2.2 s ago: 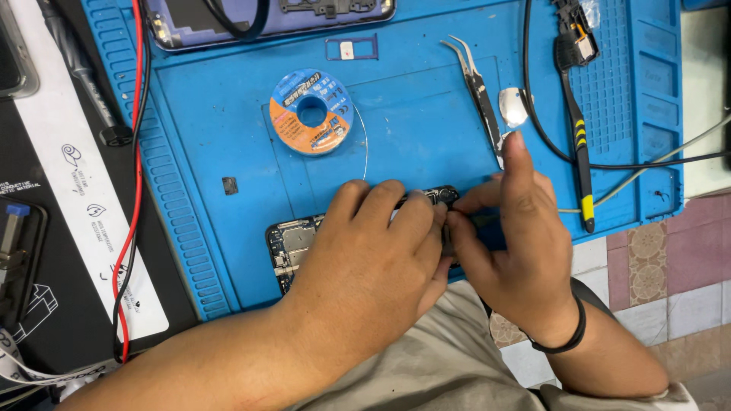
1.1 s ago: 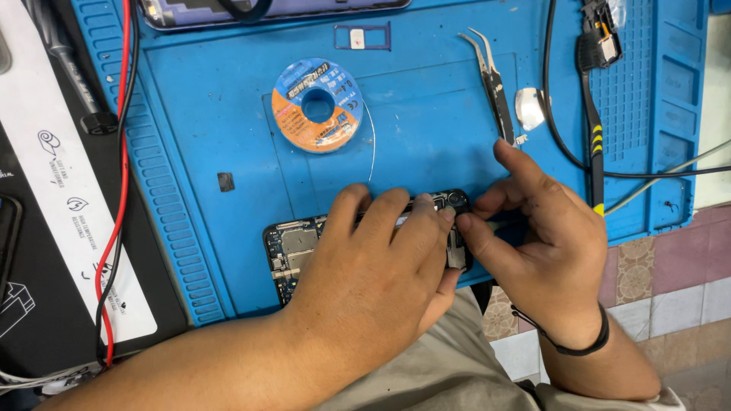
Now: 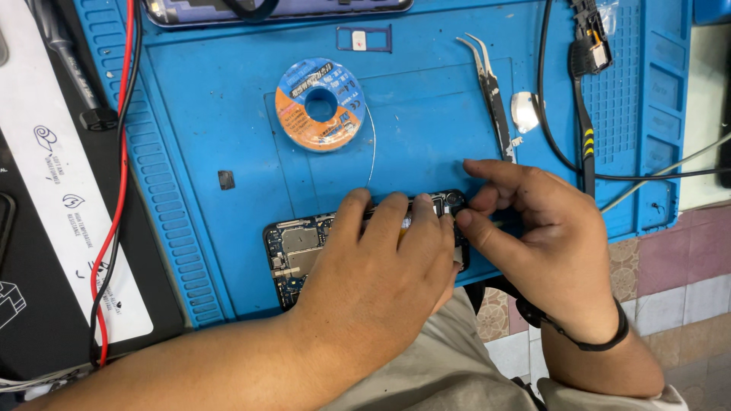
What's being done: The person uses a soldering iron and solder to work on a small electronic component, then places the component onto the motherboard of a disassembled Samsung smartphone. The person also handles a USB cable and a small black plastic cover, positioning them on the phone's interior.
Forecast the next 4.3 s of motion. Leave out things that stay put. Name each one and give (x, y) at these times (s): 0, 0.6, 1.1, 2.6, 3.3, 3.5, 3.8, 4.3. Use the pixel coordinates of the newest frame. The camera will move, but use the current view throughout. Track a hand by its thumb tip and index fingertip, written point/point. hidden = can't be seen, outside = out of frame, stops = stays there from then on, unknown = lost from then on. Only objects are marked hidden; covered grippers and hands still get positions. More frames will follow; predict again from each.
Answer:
gray USB cable: (614, 203) (620, 201) (624, 203) (620, 200) (620, 201) (622, 203) (629, 206) (582, 238)
right hand: (464, 219)/(472, 168) (464, 220)/(473, 167) (462, 223)/(466, 171) (465, 212)/(478, 187) (466, 215)/(474, 188) (467, 213)/(471, 191) (468, 213)/(473, 192) (471, 236)/(471, 225)

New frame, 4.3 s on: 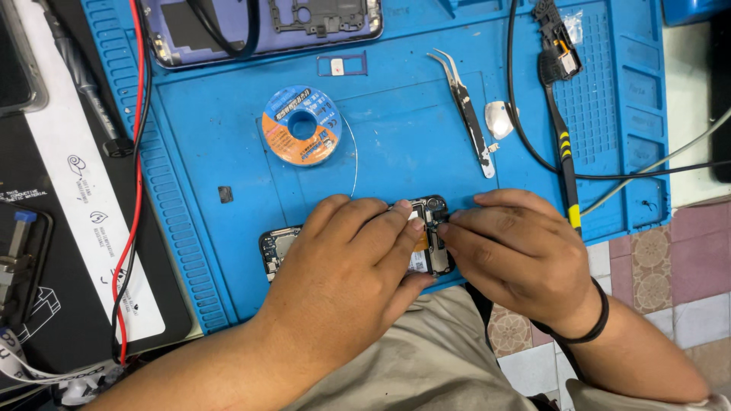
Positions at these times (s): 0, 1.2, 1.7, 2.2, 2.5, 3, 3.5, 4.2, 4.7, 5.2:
disassembled Samsung smartphone: (356, 249) (354, 253) (352, 266) (336, 277) (348, 273) (351, 270) (358, 271) (358, 259) (352, 259) (349, 257)
small black speaker cover: (556, 43) (556, 43) (556, 43) (556, 43) (548, 43) (623, 67) (530, 252) (451, 257) (440, 243) (441, 246)
left hand: (425, 286)/(419, 222) (380, 307)/(364, 253) (311, 317)/(269, 266) (324, 333)/(247, 243) (324, 331)/(249, 247) (322, 325)/(250, 247) (349, 346)/(296, 275) (453, 352)/(449, 293) (451, 335)/(441, 285) (449, 337)/(442, 287)
right hand: (451, 241)/(448, 229) (444, 243)/(432, 214) (420, 273)/(408, 220) (347, 312)/(318, 249) (531, 98)/(535, 78) (600, 124)/(617, 50) (544, 266)/(536, 237) (465, 250)/(444, 238) (437, 241)/(424, 208) (464, 219)/(452, 202)

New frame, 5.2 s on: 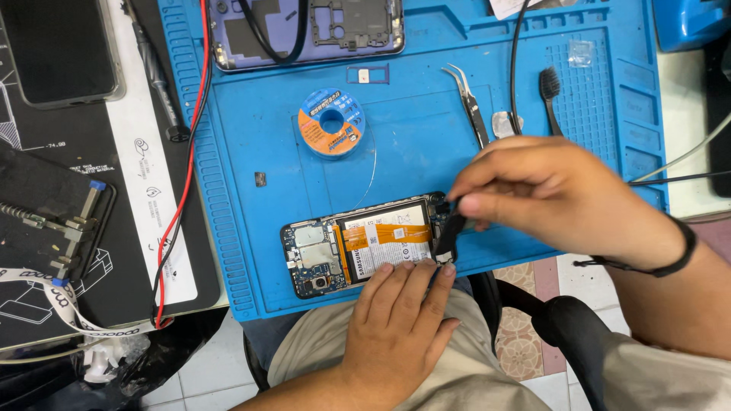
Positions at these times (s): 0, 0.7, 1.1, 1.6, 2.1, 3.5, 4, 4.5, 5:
black plastic motherboard cover: (353, 23) (353, 23) (353, 23) (353, 23) (353, 23) (353, 23) (353, 23) (348, 27) (421, 16)
left hand: (455, 324)/(450, 272) (458, 323)/(447, 270) (459, 324)/(445, 268) (460, 326)/(446, 267) (461, 325)/(447, 268) (461, 328)/(448, 271) (464, 340)/(447, 275) (338, 342)/(301, 319) (304, 326)/(208, 280)
right hand: (471, 206)/(461, 192) (448, 215)/(446, 195) (436, 214)/(437, 197) (437, 218)/(438, 205) (450, 230)/(434, 197) (441, 241)/(433, 199) (453, 241)/(435, 194) (367, 47)/outside (441, 35)/(446, 11)

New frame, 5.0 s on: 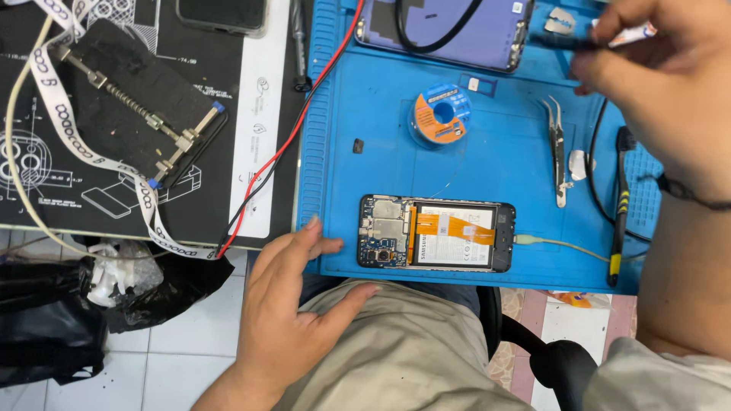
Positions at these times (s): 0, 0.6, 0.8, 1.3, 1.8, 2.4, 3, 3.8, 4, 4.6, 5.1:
black plastic motherboard cover: (568, 42) (385, 229) (380, 230) (375, 229) (375, 232) (376, 231) (371, 230) (380, 231) stops
left hand: (371, 288)/(314, 217) (379, 279)/(322, 206) (379, 276)/(324, 206) (378, 268)/(339, 216) (378, 274)/(357, 234) (380, 278)/(355, 226) (377, 274)/(353, 223) (379, 275)/(355, 223) (379, 273)/(357, 223) (381, 274)/(357, 226) (383, 273)/(351, 221)
right hand: (576, 63)/(587, 45) (404, 222)/(381, 193) (400, 222)/(373, 192) (383, 228)/(364, 191) (384, 228)/(371, 198) (381, 229)/(366, 203) (379, 233)/(351, 208) (442, 220)/(407, 200) (437, 223)/(399, 202) (446, 222)/(404, 205) (413, 220)/(393, 199)

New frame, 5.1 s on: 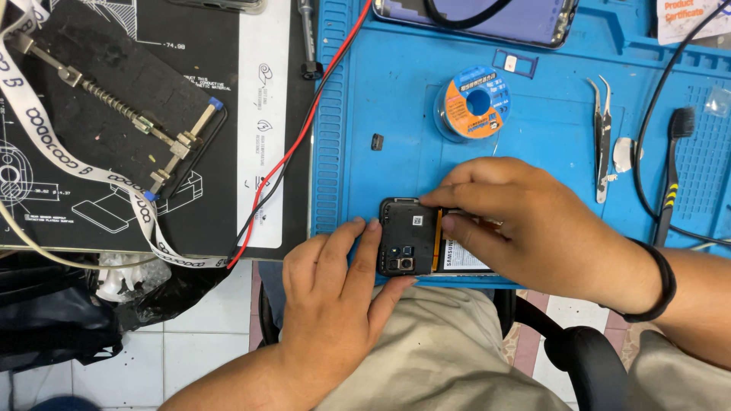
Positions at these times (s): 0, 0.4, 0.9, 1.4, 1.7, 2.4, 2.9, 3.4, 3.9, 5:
right hand: (445, 230)/(422, 207) (433, 228)/(426, 207) (434, 232)/(435, 214) (435, 233)/(433, 218) (441, 241)/(427, 218) (436, 249)/(390, 218) (426, 241)/(386, 217) (430, 241)/(387, 213) (424, 244)/(387, 217) (430, 234)/(411, 200)

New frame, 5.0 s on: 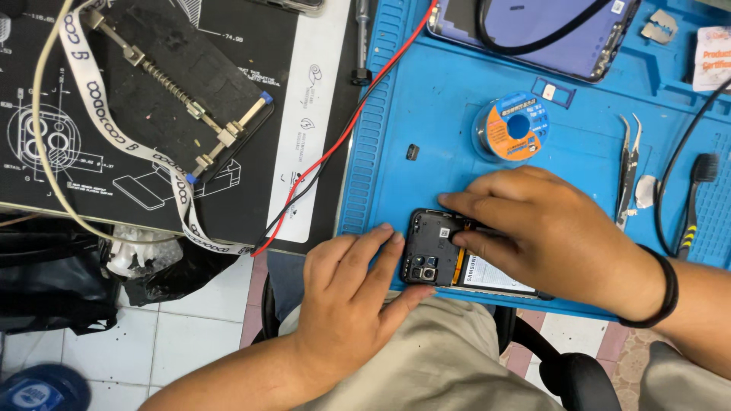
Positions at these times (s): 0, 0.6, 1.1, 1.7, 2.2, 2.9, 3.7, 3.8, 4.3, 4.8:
left hand: (429, 296)/(402, 242) (433, 295)/(407, 247) (434, 296)/(408, 245) (436, 298)/(414, 245) (436, 296)/(414, 244) (433, 297)/(407, 246) (419, 282)/(405, 224) (404, 254)/(401, 186) (406, 202)/(409, 139) (403, 213)/(415, 154)
right hand: (457, 244)/(443, 207) (445, 256)/(420, 217) (492, 314)/(471, 207) (486, 304)/(469, 227) (486, 300)/(471, 225) (458, 295)/(422, 230) stops

